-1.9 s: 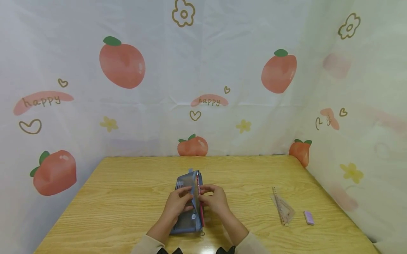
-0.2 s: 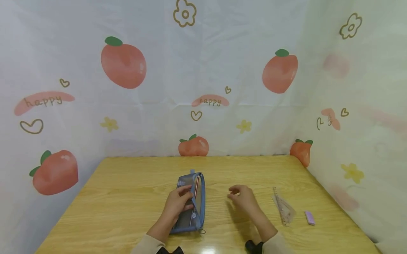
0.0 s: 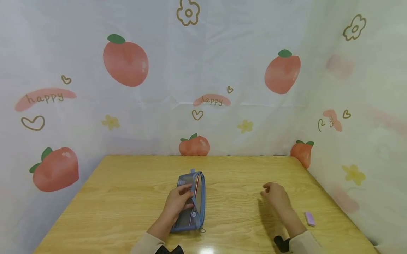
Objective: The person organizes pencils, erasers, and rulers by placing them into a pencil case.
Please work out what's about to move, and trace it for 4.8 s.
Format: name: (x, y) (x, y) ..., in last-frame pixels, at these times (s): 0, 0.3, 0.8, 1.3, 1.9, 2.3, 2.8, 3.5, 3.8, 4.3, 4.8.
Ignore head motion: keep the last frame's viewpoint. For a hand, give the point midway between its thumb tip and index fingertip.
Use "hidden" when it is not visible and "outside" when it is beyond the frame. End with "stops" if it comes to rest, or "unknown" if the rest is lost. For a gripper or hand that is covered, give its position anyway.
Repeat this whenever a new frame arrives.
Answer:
clear triangle ruler: (286, 212) (286, 212) (285, 211) (285, 212) (285, 211) (285, 209) (273, 204) (261, 206) (255, 205) (239, 200) (221, 196)
right hand: (260, 192) (279, 206) (279, 207) (280, 205) (282, 204) (284, 201) (273, 194) (263, 194) (258, 194) (246, 194) (228, 193)

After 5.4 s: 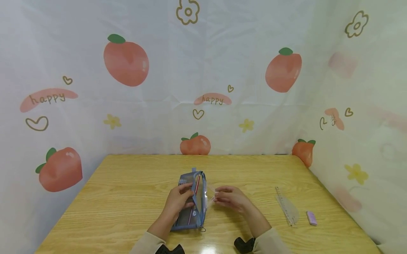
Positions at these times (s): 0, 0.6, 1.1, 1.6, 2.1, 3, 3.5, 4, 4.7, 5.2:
clear triangle ruler: (208, 197) (201, 198) (200, 198) (199, 199) hidden hidden hidden hidden hidden hidden
clear protractor: (291, 211) (291, 211) (291, 211) (291, 211) (291, 211) (288, 211) (287, 209) (275, 204) (260, 202) (245, 200)
right hand: (214, 195) (206, 196) (204, 199) (205, 200) (275, 195) (287, 207) (290, 203) (279, 200) (265, 200) (251, 194)

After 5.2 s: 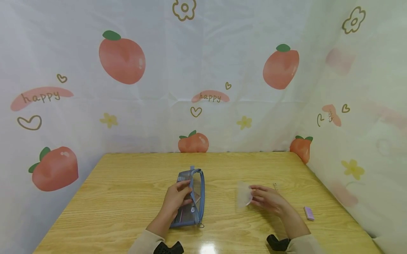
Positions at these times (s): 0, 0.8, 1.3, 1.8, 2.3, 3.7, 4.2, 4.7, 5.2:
clear protractor: (244, 197) (219, 195) (210, 196) (204, 197) (198, 197) hidden hidden hidden hidden
clear straight ruler: (282, 202) (282, 202) (282, 202) (282, 202) (282, 202) (282, 202) (281, 202) (275, 201) (264, 203)
right hand: (249, 192) (225, 191) (215, 193) (209, 196) (212, 191) (282, 202) (284, 200) (277, 195) (266, 196)

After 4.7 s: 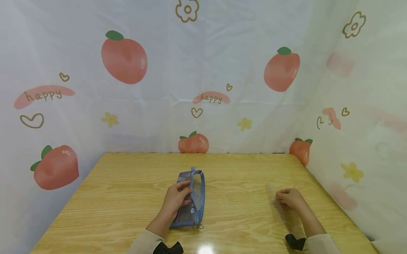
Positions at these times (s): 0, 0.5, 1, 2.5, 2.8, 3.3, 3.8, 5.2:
clear straight ruler: (275, 203) (264, 204) (254, 203) (220, 203) (214, 203) (209, 204) (205, 202) (201, 200)
right hand: (277, 197) (266, 198) (256, 197) (222, 194) (217, 195) (210, 196) (206, 194) (206, 195)

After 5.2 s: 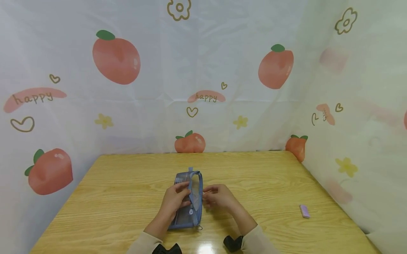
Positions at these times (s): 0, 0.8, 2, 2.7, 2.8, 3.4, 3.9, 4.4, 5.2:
purple eraser: (305, 211) (306, 213) (286, 210) (266, 204) (260, 202) (232, 196) (217, 196) (204, 199) (195, 199)
right hand: (203, 195) (299, 206) (283, 209) (263, 200) (257, 198) (230, 193) (214, 194) (202, 196) (197, 196)

